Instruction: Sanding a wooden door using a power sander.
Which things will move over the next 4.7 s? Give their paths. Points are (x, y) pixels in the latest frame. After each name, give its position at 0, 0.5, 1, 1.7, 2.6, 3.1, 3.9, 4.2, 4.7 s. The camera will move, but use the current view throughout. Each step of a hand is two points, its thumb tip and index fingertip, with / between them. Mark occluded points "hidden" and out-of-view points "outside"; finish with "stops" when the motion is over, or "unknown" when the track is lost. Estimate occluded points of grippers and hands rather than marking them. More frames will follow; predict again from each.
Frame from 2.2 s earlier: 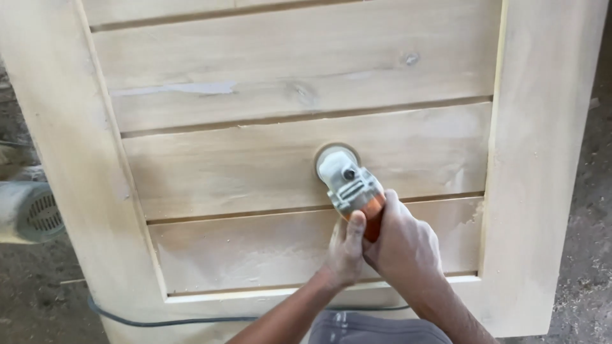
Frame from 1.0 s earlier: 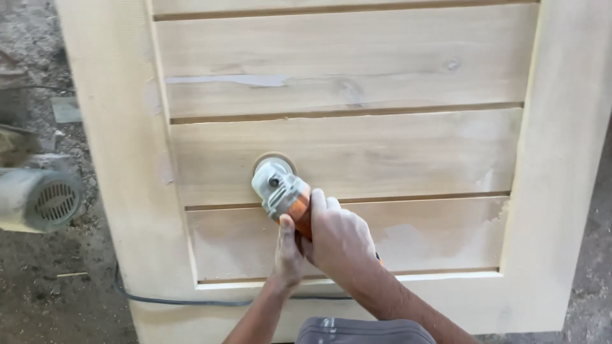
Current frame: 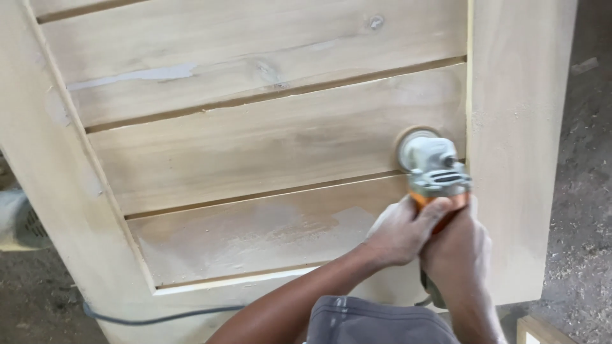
orange and silver power sander: (437, 182) (451, 179) (458, 146) (185, 174) (334, 189) (173, 202) (348, 204) (247, 226) (186, 242)
left hand: (447, 199)/(441, 198) (461, 192)/(444, 205) (467, 155)/(453, 174) (172, 191)/(223, 172) (323, 212)/(348, 207) (155, 223)/(212, 204) (343, 225)/(355, 248) (230, 242)/(266, 249) (154, 263)/(208, 251)
right hand: (425, 214)/(454, 206) (432, 212)/(452, 198) (432, 183)/(458, 172) (190, 214)/(212, 185) (329, 236)/(363, 213) (174, 247)/(200, 219) (326, 236)/(360, 221) (238, 271)/(267, 241) (183, 281)/(211, 252)

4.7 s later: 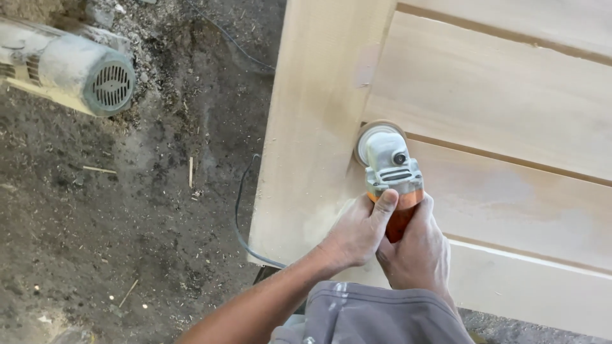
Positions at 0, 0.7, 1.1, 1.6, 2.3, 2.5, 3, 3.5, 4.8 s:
orange and silver power sander: (394, 179) (371, 229) (417, 237) (488, 248) (407, 188) (405, 170) (423, 180) (489, 202) (526, 228)
left hand: (393, 190)/(399, 196) (373, 251)/(386, 251) (423, 257)/(422, 255) (503, 269)/(481, 268) (425, 222)/(419, 207) (429, 207)/(416, 205) (447, 205)/(433, 206) (527, 231)/(499, 228) (562, 267)/(514, 261)
right hand: (371, 220)/(410, 199) (358, 256)/(394, 237) (399, 277)/(428, 255) (458, 281)/(490, 273) (390, 227)/(422, 206) (386, 213)/(421, 191) (409, 221)/(441, 197) (472, 239)/(505, 218) (494, 267)/(529, 237)

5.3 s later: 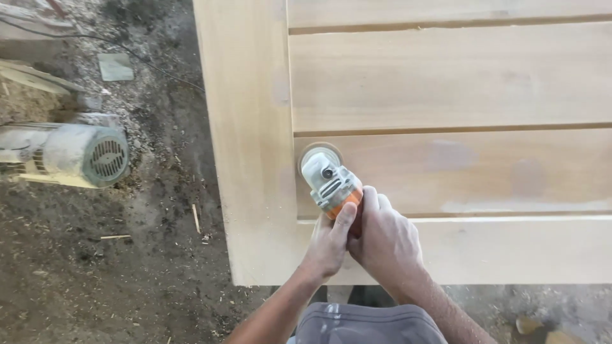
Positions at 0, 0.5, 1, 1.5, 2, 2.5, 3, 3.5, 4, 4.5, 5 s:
orange and silver power sander: (334, 190) (388, 182) (425, 186) (492, 191) (391, 203) (362, 211) (431, 202) (510, 194) (325, 200) (422, 193) (519, 208)
left hand: (351, 204)/(357, 195) (410, 199)/(410, 193) (452, 198)/(443, 194) (524, 206)/(512, 208) (413, 222)/(415, 222) (380, 225)/(379, 210) (457, 217)/(447, 208) (537, 220)/(508, 232) (342, 216)/(348, 199) (447, 211)/(445, 200) (544, 237)/(517, 224)
right hand: (346, 228)/(365, 204) (396, 220)/(418, 199) (428, 222)/(452, 200) (480, 225)/(510, 207) (394, 243)/(415, 217) (377, 239)/(394, 203) (436, 238)/(460, 211) (476, 230)/(520, 198) (343, 232)/(357, 203) (428, 227)/(449, 204) (485, 247)/(512, 214)

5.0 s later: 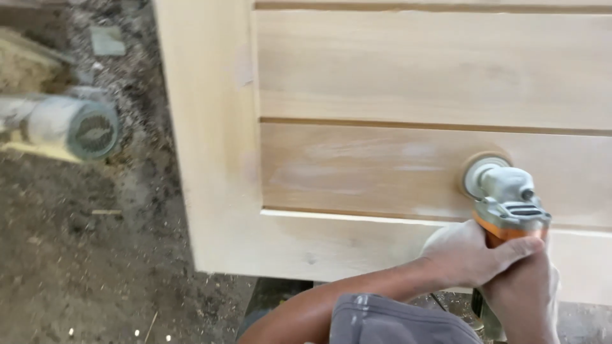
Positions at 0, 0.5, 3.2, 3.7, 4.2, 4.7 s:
orange and silver power sander: (510, 211) (311, 198) (327, 208) (387, 206) (321, 221) (384, 230)
left hand: (533, 244)/(507, 228) (325, 215)/(340, 215) (297, 313)/(287, 315) (391, 245)/(367, 251) (335, 250)/(330, 259) (404, 259)/(389, 265)
right hand: (470, 251)/(502, 216) (325, 237)/(342, 201) (317, 244)/(350, 208) (378, 238)/(409, 222) (326, 250)/(350, 227) (385, 264)/(408, 235)

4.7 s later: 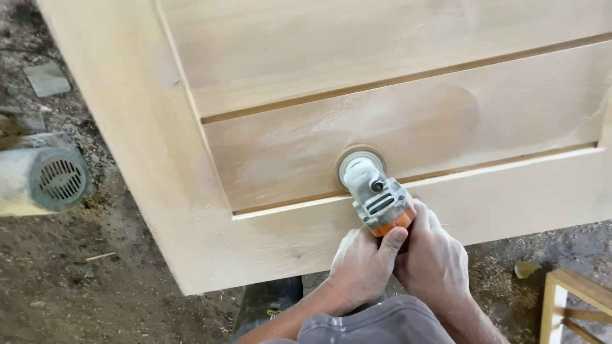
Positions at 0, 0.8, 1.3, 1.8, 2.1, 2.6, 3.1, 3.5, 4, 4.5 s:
orange and silver power sander: (381, 204) (491, 173) (540, 160) (555, 111) (559, 91) (528, 107) (387, 137) (458, 135) (553, 124) (489, 126)
left hand: (406, 228)/(395, 238) (540, 192)/(496, 214) (596, 180)/(541, 204) (611, 134)/(546, 168) (610, 117)/(540, 151) (572, 136)/(510, 170) (428, 159)/(407, 168) (507, 155)/(474, 163) (596, 150)/(542, 175) (526, 144)/(471, 188)
right hand: (390, 238)/(406, 202) (489, 208)/(509, 176) (536, 195)/(551, 183) (544, 157)/(564, 142) (546, 142)/(574, 120) (512, 150)/(540, 129) (414, 172)/(429, 148) (477, 179)/(490, 151) (537, 171)/(569, 151) (471, 167)/(505, 146)

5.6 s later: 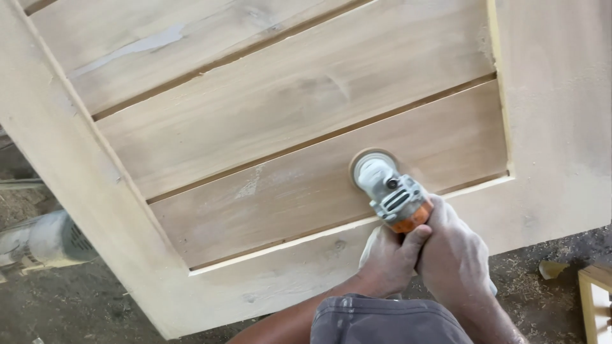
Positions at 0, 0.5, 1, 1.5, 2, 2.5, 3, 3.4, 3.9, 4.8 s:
orange and silver power sander: (398, 201) (466, 188) (282, 222) (296, 235) (412, 204) (456, 201) (354, 233) (422, 221) (486, 206) (323, 239)
left hand: (431, 224)/(420, 226) (482, 219)/(446, 242) (291, 239)/(314, 232) (319, 251)/(323, 232) (432, 226)/(427, 212) (479, 236)/(458, 227) (383, 256)/(384, 247) (455, 250)/(445, 237) (525, 239)/(499, 236) (338, 271)/(342, 256)
right hand: (414, 229)/(426, 203) (446, 222)/(483, 195) (292, 256)/(307, 220) (315, 251)/(319, 232) (426, 226)/(436, 215) (446, 234)/(469, 203) (369, 248)/(374, 229) (427, 244)/(437, 221) (486, 232)/(500, 216) (336, 258)/(343, 241)

